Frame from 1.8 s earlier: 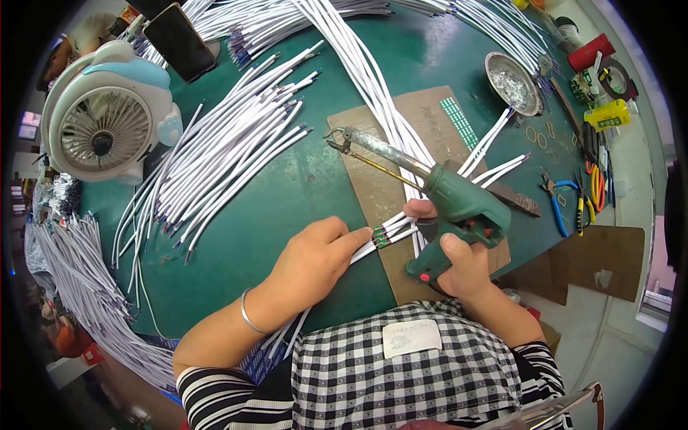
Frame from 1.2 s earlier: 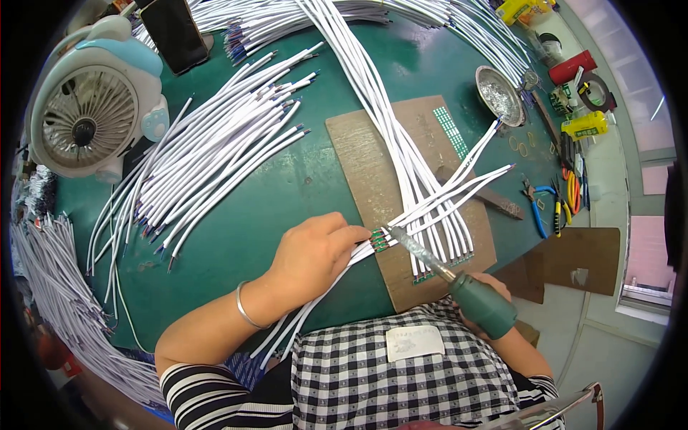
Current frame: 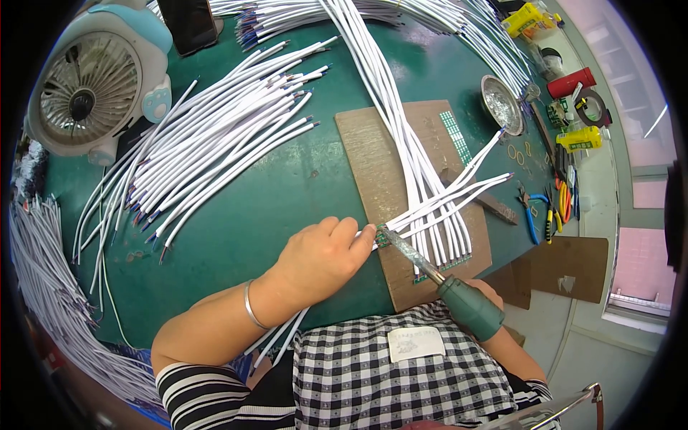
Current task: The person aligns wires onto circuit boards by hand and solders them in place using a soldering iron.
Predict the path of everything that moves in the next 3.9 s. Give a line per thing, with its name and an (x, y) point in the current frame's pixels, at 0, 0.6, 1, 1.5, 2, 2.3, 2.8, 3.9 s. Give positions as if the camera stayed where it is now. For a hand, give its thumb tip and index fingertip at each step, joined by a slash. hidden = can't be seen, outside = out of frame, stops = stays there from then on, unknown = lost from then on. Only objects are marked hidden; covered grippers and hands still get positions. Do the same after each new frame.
green soldering gun: (456, 293) (454, 295) (468, 301) (466, 297) (464, 297) (462, 298) (457, 299) (457, 300)
right hand: (445, 305)/(460, 281) (447, 310)/(457, 289) (451, 308)/(463, 286) (452, 307)/(460, 284) (449, 306)/(460, 285) (449, 311)/(460, 291) (450, 317)/(462, 291) (450, 316)/(459, 296)

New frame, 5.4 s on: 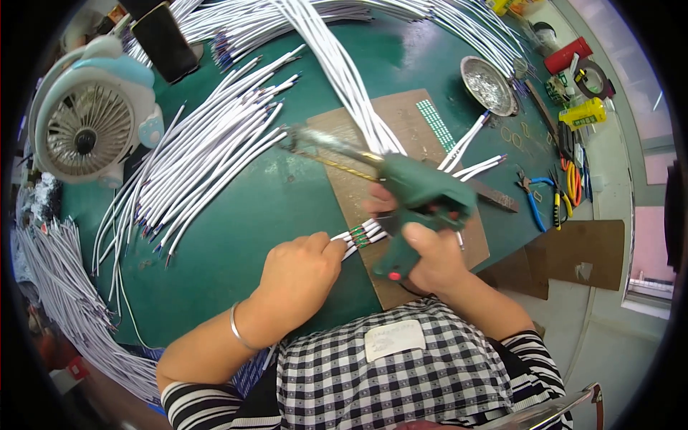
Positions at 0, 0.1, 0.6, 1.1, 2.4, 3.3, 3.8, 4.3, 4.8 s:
green soldering gun: (406, 183) (394, 185) (399, 186) (400, 185) (458, 299) (456, 300) (459, 303) (462, 295) (459, 296)
left hand: (336, 261)/(337, 254) (337, 263)/(338, 256) (331, 268)/(327, 261) (341, 255)/(341, 242) (343, 251)/(358, 242) (343, 252)/(357, 244) unknown
right hand: (409, 230)/(393, 176) (395, 231)/(379, 184) (401, 231)/(385, 182) (403, 231)/(389, 177) (447, 307)/(457, 283) (450, 308)/(453, 294) (443, 312)/(452, 289) (446, 303)/(450, 284) (441, 304)/(448, 285)

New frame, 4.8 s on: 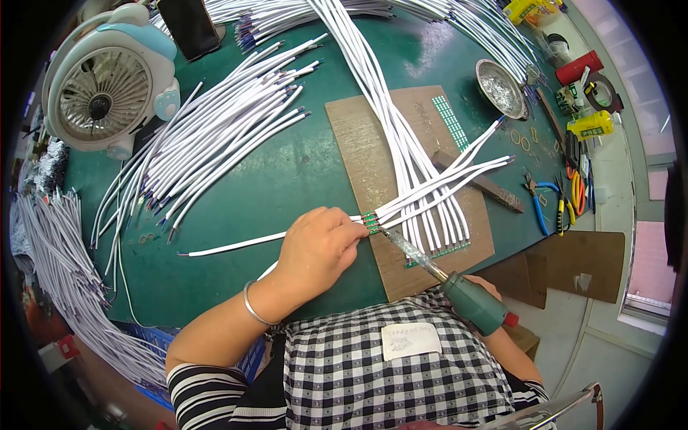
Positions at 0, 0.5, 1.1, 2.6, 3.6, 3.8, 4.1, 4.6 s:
green soldering gun: (462, 291) (459, 292) (458, 291) (457, 294) (512, 225) (508, 200) stops
small green circuit board with white wires attached: (371, 223) (371, 220) (371, 218) hidden (370, 219) (372, 227) (368, 250) (368, 262)
right hand: (444, 299)/(452, 279) (444, 303)/(453, 283) (443, 302)/(457, 279) (447, 305)/(455, 287) (503, 252)/(493, 221) (512, 229)/(485, 209) (511, 217)/(478, 187) (513, 224)/(478, 182)

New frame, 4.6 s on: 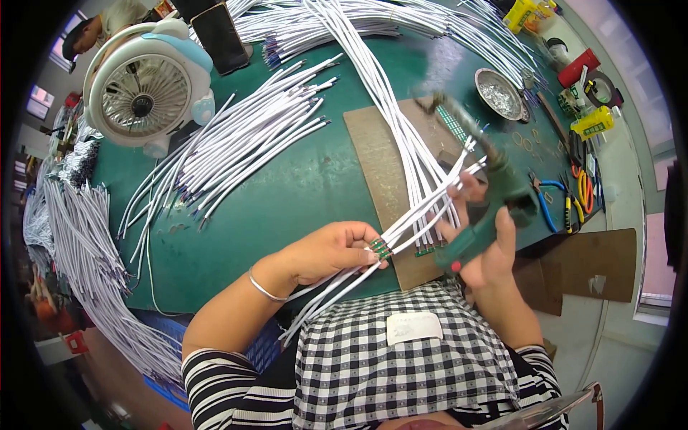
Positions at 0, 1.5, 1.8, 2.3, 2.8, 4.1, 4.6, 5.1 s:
green soldering gun: (503, 183) (587, 189) (542, 145) (524, 141) (533, 146) (525, 156) (529, 157) (539, 167)
small green circuit board with white wires attached: (381, 248) (382, 195) (384, 190) (380, 195) stops
bunch of loose white wires: hidden hidden hidden (193, 159) (193, 159) (225, 127) (202, 103) (216, 147)
left hand: (376, 253)/(383, 248) (364, 227)/(362, 189) (394, 233)/(405, 188) (285, 108)/(285, 105) (236, 101)/(239, 97) (144, 207)/(145, 187) (86, 185)/(87, 155) unknown
right hand: (508, 205)/(476, 173) (589, 200)/(574, 169) (544, 165)/(522, 143) (527, 163)/(509, 144) (532, 166)/(515, 149) (524, 180)/(509, 157) (528, 179)/(507, 162) (539, 182)/(522, 165)

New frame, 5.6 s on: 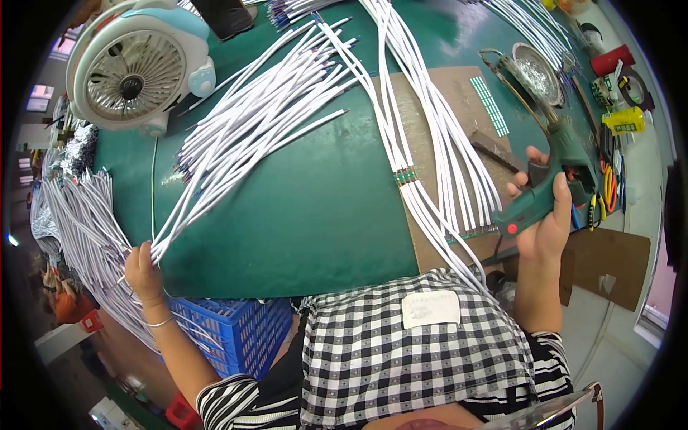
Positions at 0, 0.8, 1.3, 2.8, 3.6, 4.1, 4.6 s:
green soldering gun: (565, 148) (565, 157) (562, 153) (610, 191) (602, 170) (593, 170) (592, 174)
bunch of loose white wires: (239, 159) (236, 160) (223, 128) hidden (249, 180) (246, 175) (215, 151)
single white wire with blue tip: hidden hidden hidden hidden (265, 194) (260, 191) (226, 183)
left hand: (148, 252)/(147, 242) (193, 225)/(190, 207) (168, 204)/(176, 198) (121, 22)/outside (168, 232)/(173, 203) (167, 234)/(165, 219) (132, 194)/(139, 170)
right hand: (562, 174)/(542, 151) (562, 179)/(544, 154) (561, 178)/(541, 153) (607, 205)/(595, 180) (597, 185)/(582, 163) (589, 190)/(575, 167) (589, 192)/(573, 167)

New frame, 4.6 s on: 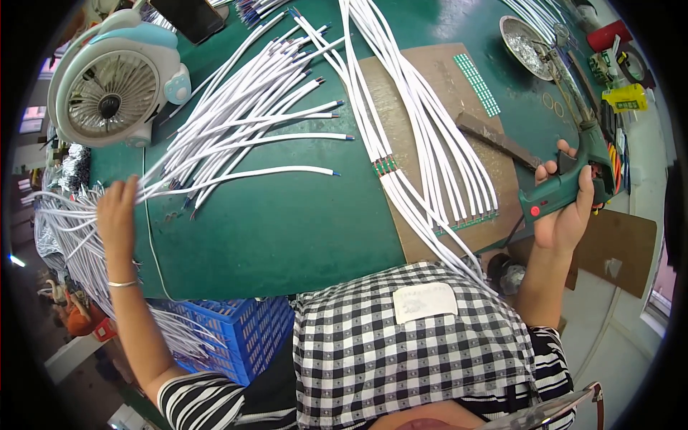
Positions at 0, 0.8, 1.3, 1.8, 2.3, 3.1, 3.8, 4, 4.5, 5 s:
green soldering gun: (591, 150) (546, 123) (459, 126) (455, 140) (453, 138) (450, 136) (448, 135) (447, 136) (448, 137) (489, 245)
bunch of loose white wires: (204, 150) (224, 151) stops
single white wire with blue tip: (215, 182) (232, 190) (236, 186) (243, 180) (245, 180) (244, 186) (243, 192) (243, 190) (243, 190) (239, 196)
left hand: (126, 202)/(130, 178) (341, 198)/(341, 189) (357, 192)/(371, 177) (359, 186)/(360, 170) (361, 181)/(360, 173) (355, 182)/(357, 172) (356, 180)/(357, 171) (359, 179)/(361, 168) (359, 182)/(366, 170) (358, 183)/(369, 172)
right hand: (589, 170)/(570, 144) (550, 167)/(513, 137) (460, 176)/(440, 136) (449, 186)/(437, 147) (447, 182)/(435, 146) (445, 182)/(435, 144) (443, 181)/(434, 142) (441, 181)/(433, 142) (442, 181)/(435, 142) (470, 260)/(483, 227)

